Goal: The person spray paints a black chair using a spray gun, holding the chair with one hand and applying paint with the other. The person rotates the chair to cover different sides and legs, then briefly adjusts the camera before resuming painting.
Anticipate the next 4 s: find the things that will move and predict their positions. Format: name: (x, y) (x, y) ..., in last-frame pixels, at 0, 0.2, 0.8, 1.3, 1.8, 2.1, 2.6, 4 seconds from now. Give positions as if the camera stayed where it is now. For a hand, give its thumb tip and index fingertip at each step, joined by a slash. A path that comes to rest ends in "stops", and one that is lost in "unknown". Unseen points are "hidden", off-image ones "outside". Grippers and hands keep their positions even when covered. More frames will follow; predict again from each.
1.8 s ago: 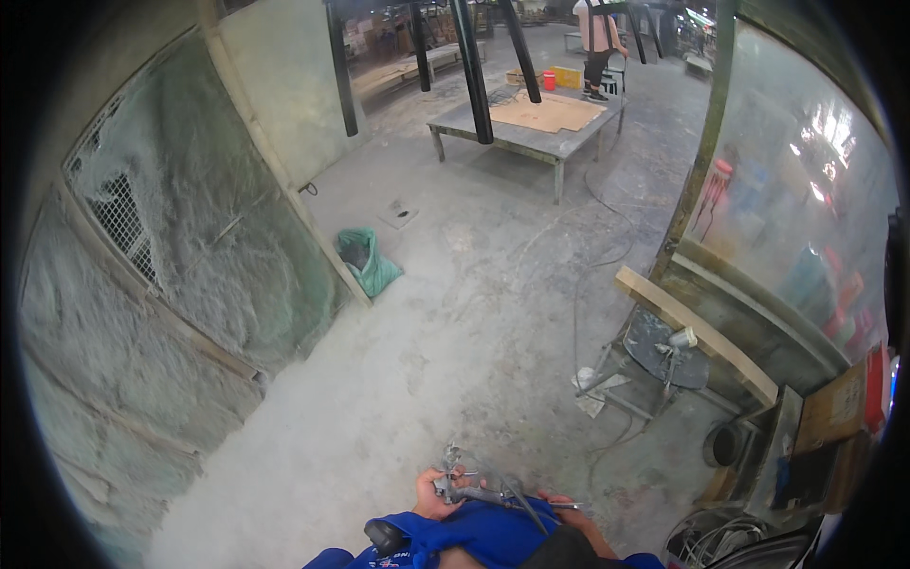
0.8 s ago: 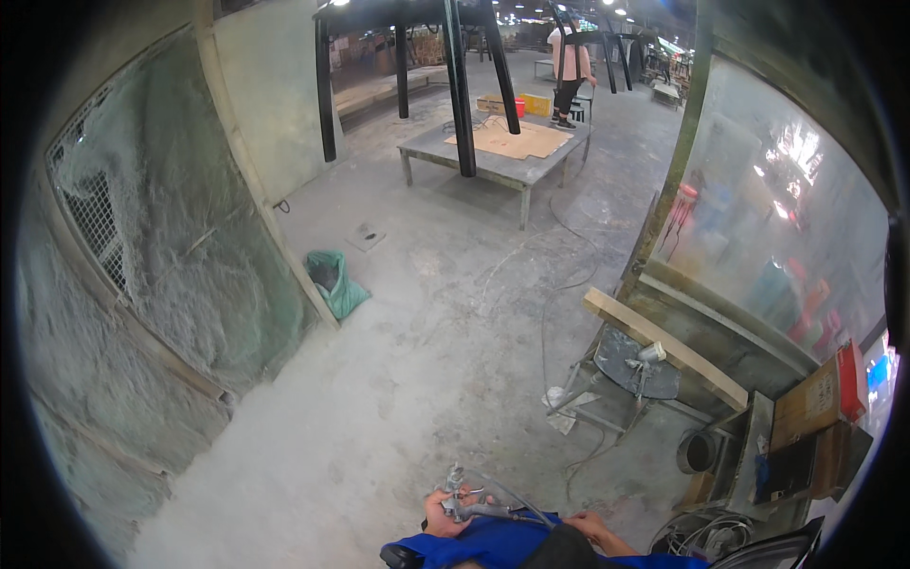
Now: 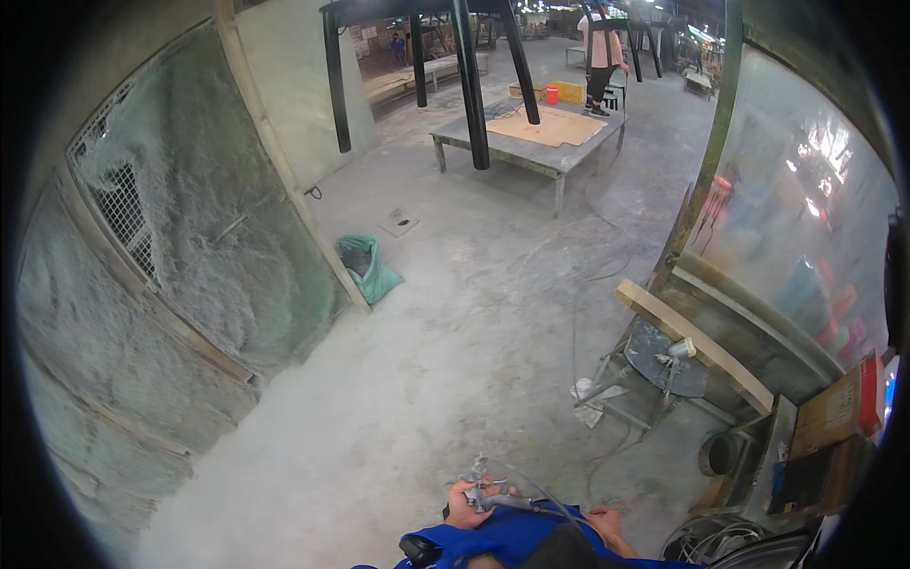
metal spray gun with hoses: (486, 494) (484, 495) (485, 495) (484, 494) (487, 496) (480, 494) (476, 494) (553, 393)
left hand: (471, 481)/(484, 482) (469, 484)/(482, 478) (473, 483)/(488, 474) (470, 483)/(481, 482) (473, 484)/(485, 483) (467, 483)/(480, 484) (464, 483)/(478, 479) (542, 378)/(551, 382)
right hand: (580, 515)/(590, 517) (579, 515)/(589, 514) (580, 513)/(588, 508) (580, 513)/(586, 506) (564, 511)/(567, 494) (652, 445)/(643, 391) unknown

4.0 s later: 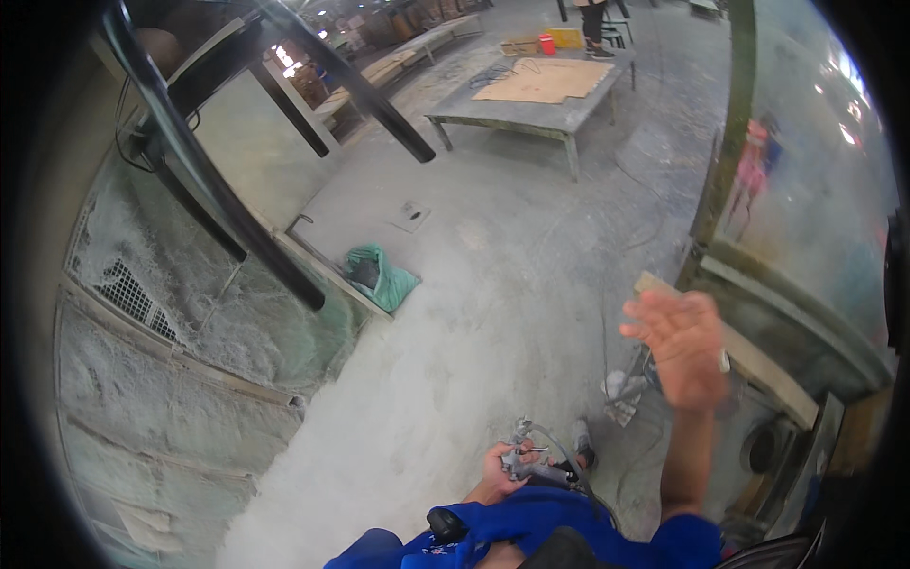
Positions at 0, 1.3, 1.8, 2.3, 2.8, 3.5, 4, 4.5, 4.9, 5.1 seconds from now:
metal spray gun with hoses: (520, 458) (501, 516) hidden hidden hidden hidden hidden hidden outside (448, 548)
left hand: (509, 442)/(521, 445) (461, 529)/(451, 503) outside/(453, 562) (394, 562)/(393, 556) outside/(354, 563) unknown
right hand: (694, 361)/(675, 313) (532, 556)/(505, 488) unknown

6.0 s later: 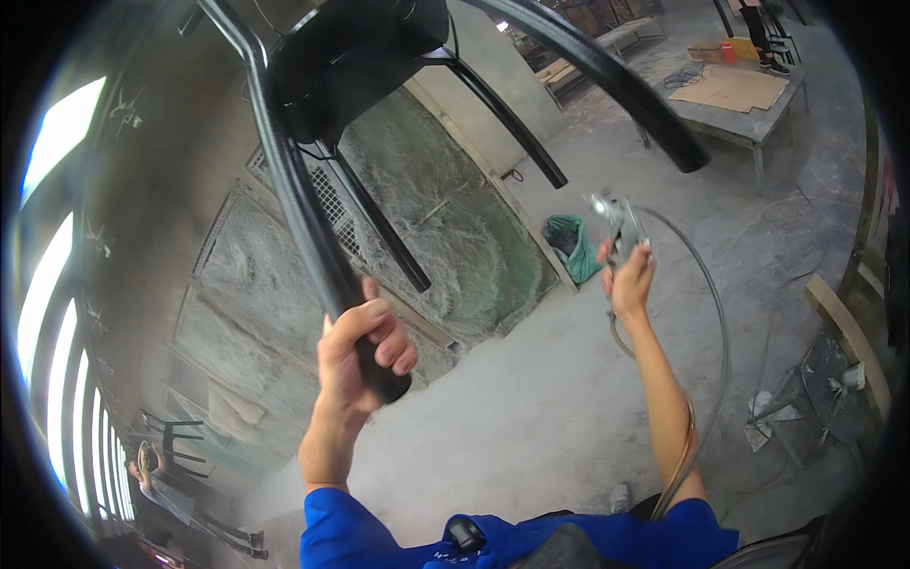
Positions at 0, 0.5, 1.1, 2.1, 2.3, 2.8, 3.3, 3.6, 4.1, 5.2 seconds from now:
metal spray gun with hoses: (623, 228) (510, 194) (439, 266) (603, 271) (481, 250) (454, 301) (457, 160) (396, 69) (308, 19) (231, 57)
black chair: (355, 64) (337, 54) (341, 69) (345, 82) (309, 107) (282, 116) (328, 99) (317, 104) (326, 87) (325, 103)
left hand: (376, 301)/(375, 284) (282, 352)/(289, 333) (294, 319)/(307, 302) (373, 274)/(375, 264) (342, 294)/(356, 284) (331, 313)/(341, 299) (414, 253)/(402, 258) (415, 246)/(403, 254) (415, 254)/(402, 261) (455, 231)/(443, 237)
right hand: (649, 240)/(606, 252) (599, 212)/(497, 211) (430, 329)/(465, 261) (613, 255)/(583, 280) (517, 235)/(475, 267) (476, 285)/(446, 321) (463, 193)/(489, 219) (386, 54)/(431, 95) outside/(301, 8) (222, 60)/(261, 65)

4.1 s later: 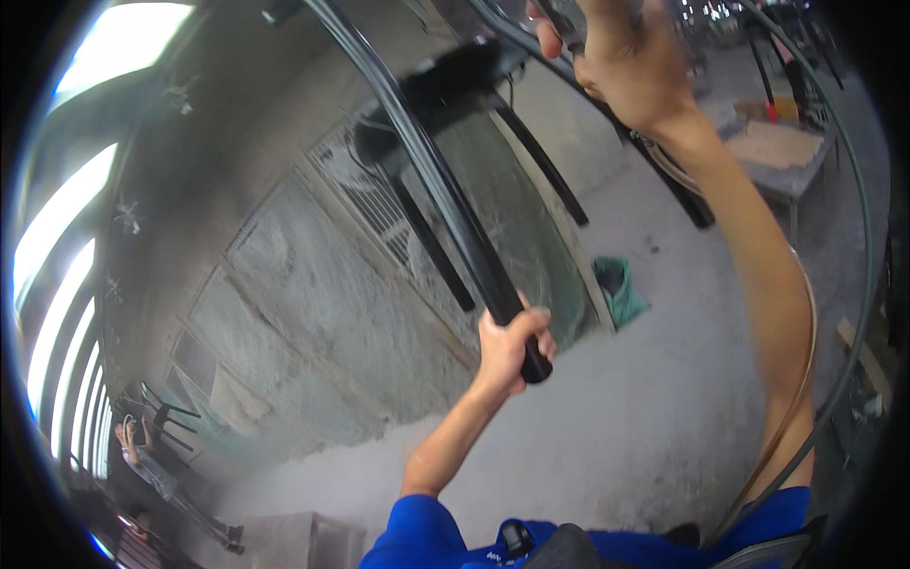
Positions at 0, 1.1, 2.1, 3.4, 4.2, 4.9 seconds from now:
metal spray gun with hoses: (563, 20) (386, 24) (626, 180) (616, 28) (682, 237) (605, 217)
black chair: (434, 100) (394, 123) (393, 133) (409, 103) stops
left hand: (543, 312)/(526, 318) (578, 292)/(562, 295) (372, 333)/(364, 334) (385, 328)/(381, 329) (399, 315)/(391, 314) (395, 322)/(387, 322)
right hand: outside (391, 18)/(410, 49) (671, 183)/(609, 206) outside/(607, 31) (699, 215)/(675, 249) (523, 7)/(563, 37)

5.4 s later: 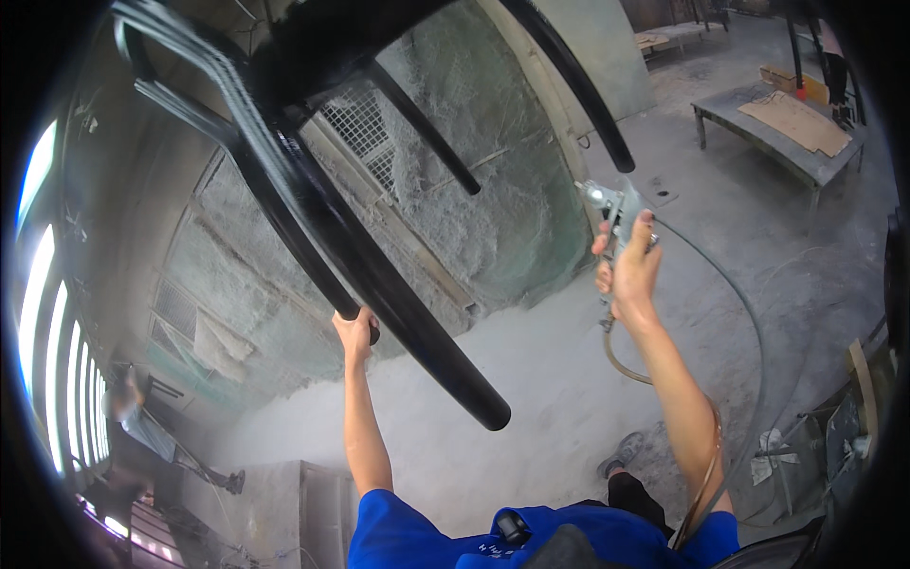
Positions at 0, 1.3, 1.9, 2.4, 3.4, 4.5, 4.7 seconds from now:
metal spray gun with hoses: (620, 216) (501, 250) (497, 339) (602, 269) (506, 63) (477, 406) (473, 464)
black chair: (327, 50) (207, 145) (190, 170) (190, 170) (304, 130) (281, 183) (281, 183)
left hand: (366, 302)/(362, 304) (369, 312)/(358, 315) (445, 498)/(435, 503) (421, 483)/(407, 481) (364, 412)/(399, 383) (345, 457)/(373, 436) (318, 468)/(342, 452)
right hand: (649, 204)/(606, 228) (537, 232)/(482, 265) (510, 313)/(494, 352) (636, 245)/(592, 288) (601, 211)/(518, 1) (514, 488)/(498, 372) (490, 501)/(490, 439)

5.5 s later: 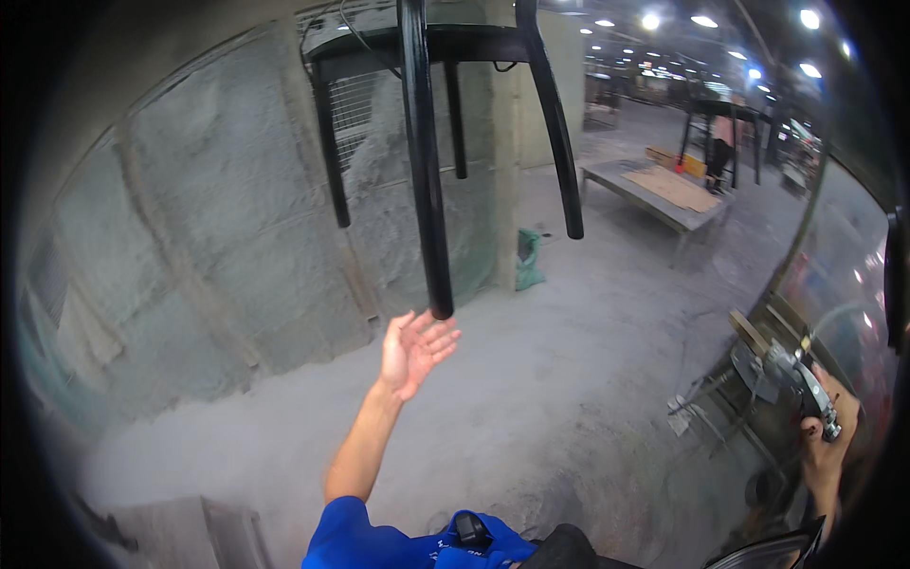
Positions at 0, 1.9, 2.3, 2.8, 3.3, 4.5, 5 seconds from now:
metal spray gun with hoses: (805, 384) (458, 205) (575, 65) (632, 32) (398, 381) (348, 229) (310, 277)
black chair: (424, 50) (312, 46) (321, 22) (325, 37) (257, 119) (257, 181) (302, 142)
left hand: (410, 312)/(446, 311) (254, 369)/(308, 348) (264, 367)/(313, 343) (264, 368)/(310, 342) (238, 419)/(278, 403) (241, 387)/(281, 364) (235, 392)/(276, 367)
right hand: (806, 425)/(814, 364) (470, 239)/(475, 191) (633, 38)/(557, 69) (630, 16)/outside (440, 390)/(366, 371) (368, 244)/(339, 224) (317, 291)/(295, 276)

